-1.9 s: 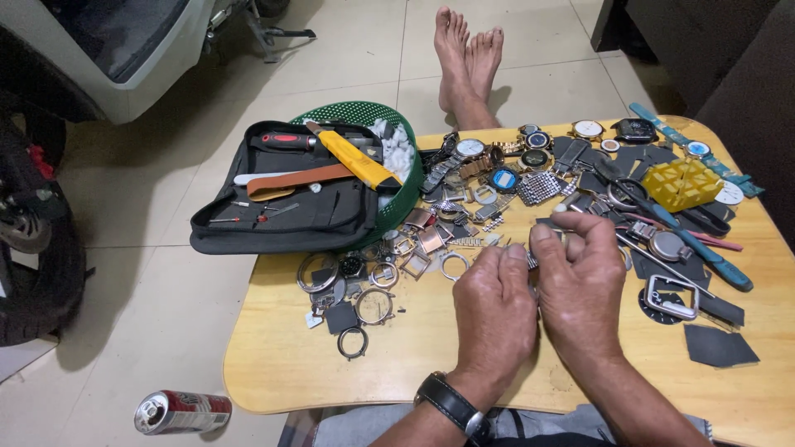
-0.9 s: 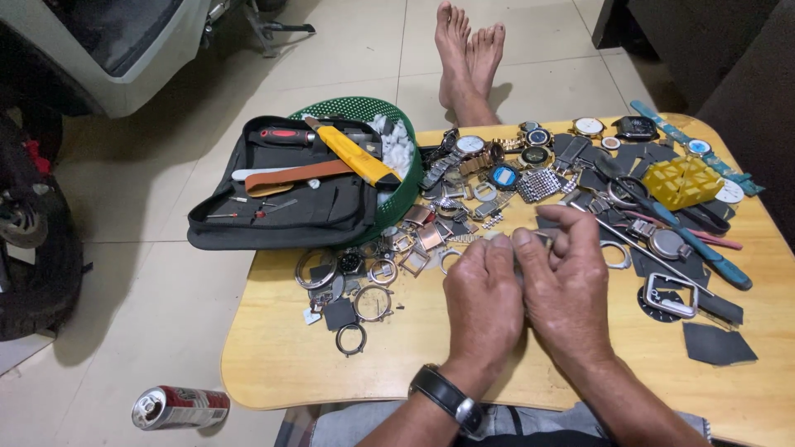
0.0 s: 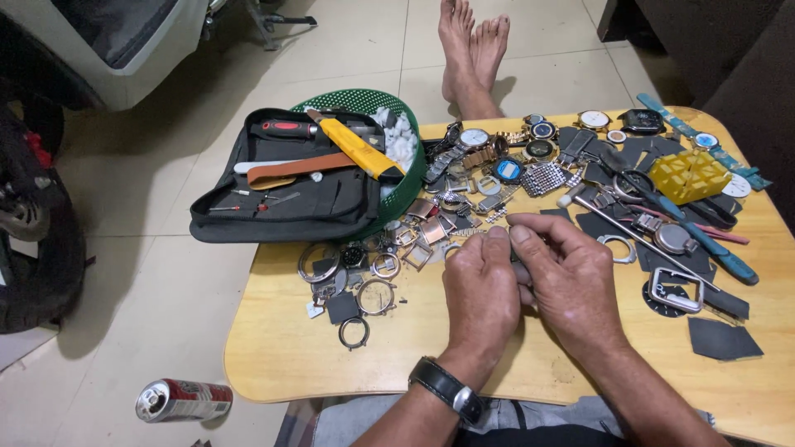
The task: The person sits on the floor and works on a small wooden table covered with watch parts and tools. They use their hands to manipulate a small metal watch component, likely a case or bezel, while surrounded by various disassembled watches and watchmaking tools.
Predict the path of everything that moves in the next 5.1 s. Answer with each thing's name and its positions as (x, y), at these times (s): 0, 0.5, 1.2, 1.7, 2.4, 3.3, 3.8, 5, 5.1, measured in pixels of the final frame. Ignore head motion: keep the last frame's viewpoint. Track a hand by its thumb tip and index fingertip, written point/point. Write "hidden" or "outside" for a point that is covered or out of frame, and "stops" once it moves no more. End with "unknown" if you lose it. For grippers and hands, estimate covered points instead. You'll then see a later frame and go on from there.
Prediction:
small dark sandpaper piece: (519, 252) (519, 256) (518, 255) (543, 221) (524, 242) (522, 241) (521, 245) (513, 244) (517, 236)
right hand: (522, 230)/(516, 218) (519, 241)/(530, 210) (522, 241)/(542, 212) (530, 232)/(546, 207) (519, 235)/(535, 214) (520, 234)/(531, 196) (520, 234)/(526, 212) (519, 241)/(503, 222) (520, 230)/(518, 202)

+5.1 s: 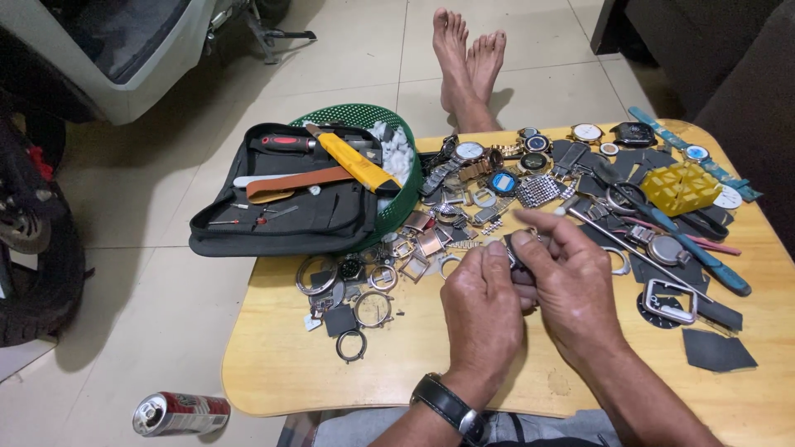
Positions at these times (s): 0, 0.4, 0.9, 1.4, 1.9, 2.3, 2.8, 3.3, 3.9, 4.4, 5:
silver metal watch with link band: (512, 257) (510, 257) (511, 256) (524, 271) (521, 258) (521, 260) (514, 259) (519, 259) (513, 262) (517, 260) (508, 264)
small dark sandpaper piece: (514, 247) (509, 264) (511, 264) (521, 239) (518, 260) (522, 255) (527, 249) (531, 249) (513, 254) (516, 252) (508, 256)
right hand: (517, 242)/(515, 214) (515, 255)/(520, 222) (516, 251)/(526, 222) (523, 243)/(536, 224) (525, 256)/(532, 220) (523, 260)/(534, 234) (525, 258)/(535, 228) (526, 258)/(534, 230) (520, 257)/(517, 235) (521, 257)/(526, 229) (511, 261)/(515, 228)

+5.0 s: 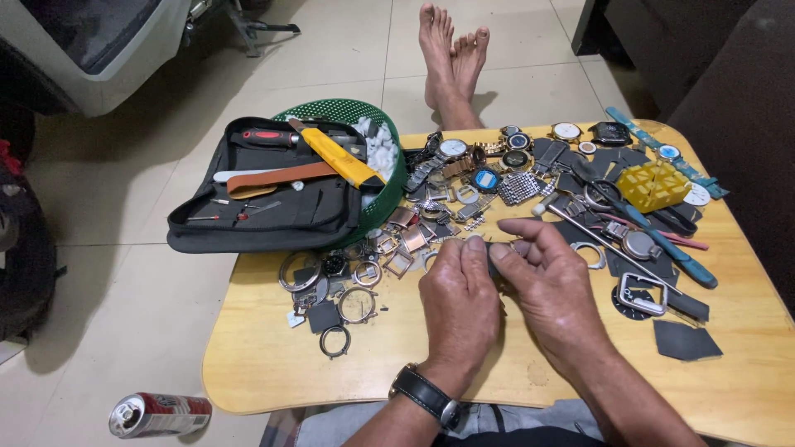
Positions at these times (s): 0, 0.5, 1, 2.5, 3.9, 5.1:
silver metal watch with link band: (493, 261) (499, 265) (509, 267) (493, 251) (502, 260) (495, 256)
small dark sandpaper piece: (493, 253) (499, 244) (497, 235) (507, 240) (502, 241) (502, 251)
left hand: (478, 243)/(488, 268) (483, 246)/(490, 273) (504, 251)/(506, 274) (483, 245)/(500, 265) (493, 249)/(505, 270) (484, 247)/(497, 267)
right hand: (496, 258)/(500, 225) (503, 247)/(507, 232) (511, 244)/(502, 217) (508, 244)/(517, 214) (508, 240)/(521, 221) (505, 253)/(522, 217)

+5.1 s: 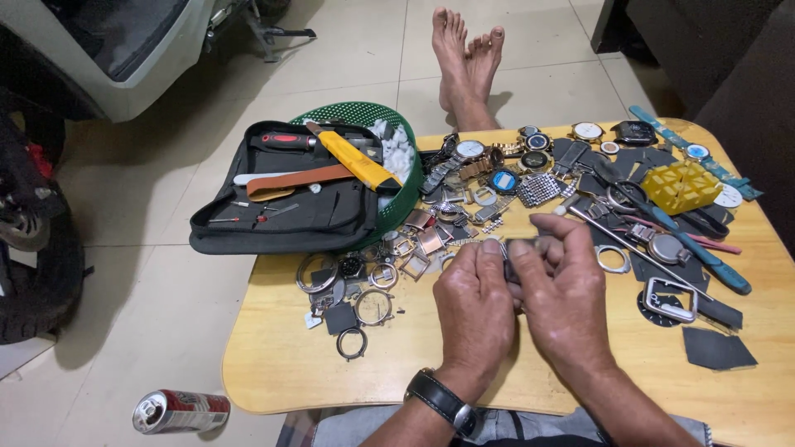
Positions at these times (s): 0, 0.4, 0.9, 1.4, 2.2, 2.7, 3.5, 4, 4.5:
small dark sandpaper piece: (514, 252) (510, 248) (516, 245) (523, 235) (509, 247) (517, 245) (519, 243) (529, 241) (516, 254)
right hand: (517, 254)/(535, 218) (512, 256)/(530, 221) (515, 253)/(532, 225) (523, 240)/(537, 224) (518, 250)/(529, 225) (519, 250)/(535, 224) (521, 250)/(539, 222) (538, 239)/(546, 226) (524, 253)/(539, 223)

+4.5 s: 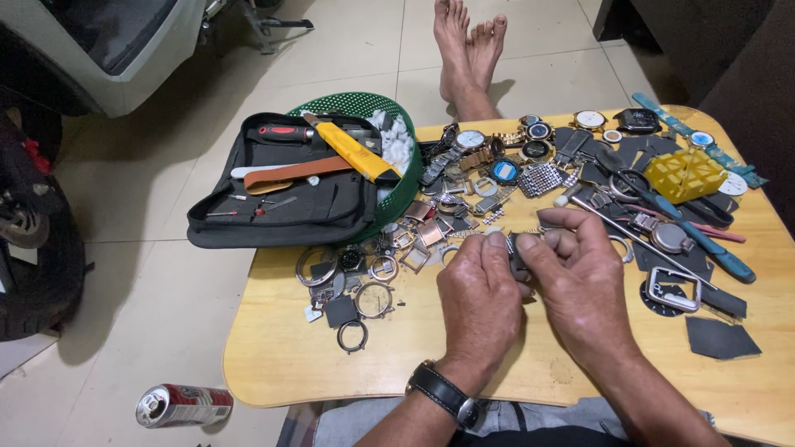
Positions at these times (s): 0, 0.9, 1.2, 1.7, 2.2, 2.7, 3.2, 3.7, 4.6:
small dark sandpaper piece: (518, 246) (520, 250) (519, 255) (526, 237) (519, 244) (529, 234) (548, 226) (534, 234) (550, 232)
right hand: (526, 245)/(541, 214) (526, 248)/(534, 208) (524, 250)/(533, 216) (528, 241)/(541, 211) (521, 242)/(518, 227) (531, 231)/(538, 208) (532, 228)/(544, 213) (523, 231)/(526, 222) (529, 231)/(542, 219)

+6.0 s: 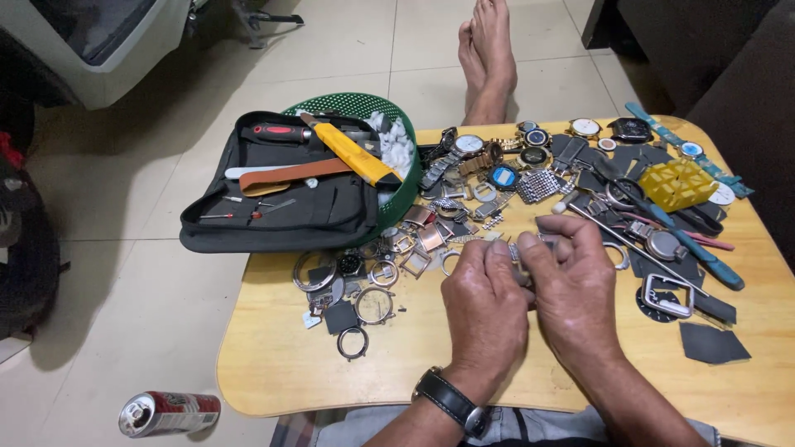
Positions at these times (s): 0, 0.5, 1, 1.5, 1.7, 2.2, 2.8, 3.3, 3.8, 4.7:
small dark sandpaper piece: (543, 243) (549, 243) (554, 227) (551, 244) (551, 248) (556, 228) (555, 231) (540, 250) (541, 240) (545, 242)
left hand: (504, 246)/(516, 266) (511, 249)/(520, 270) (511, 246)/(522, 268) (513, 248)/(523, 270) (511, 245)/(521, 270) (513, 247)/(523, 270) (512, 248)/(519, 274) (504, 245)/(513, 271) (513, 249)/(522, 264) (519, 256)/(528, 266)
right hand: (526, 245)/(538, 222) (528, 245)/(543, 221) (535, 234)/(551, 220) (529, 248)/(546, 222) (529, 250)/(543, 221) (540, 236)/(555, 223) (538, 238)/(552, 228) (524, 255)/(535, 227) (527, 245)/(530, 235) (529, 245)/(537, 229)

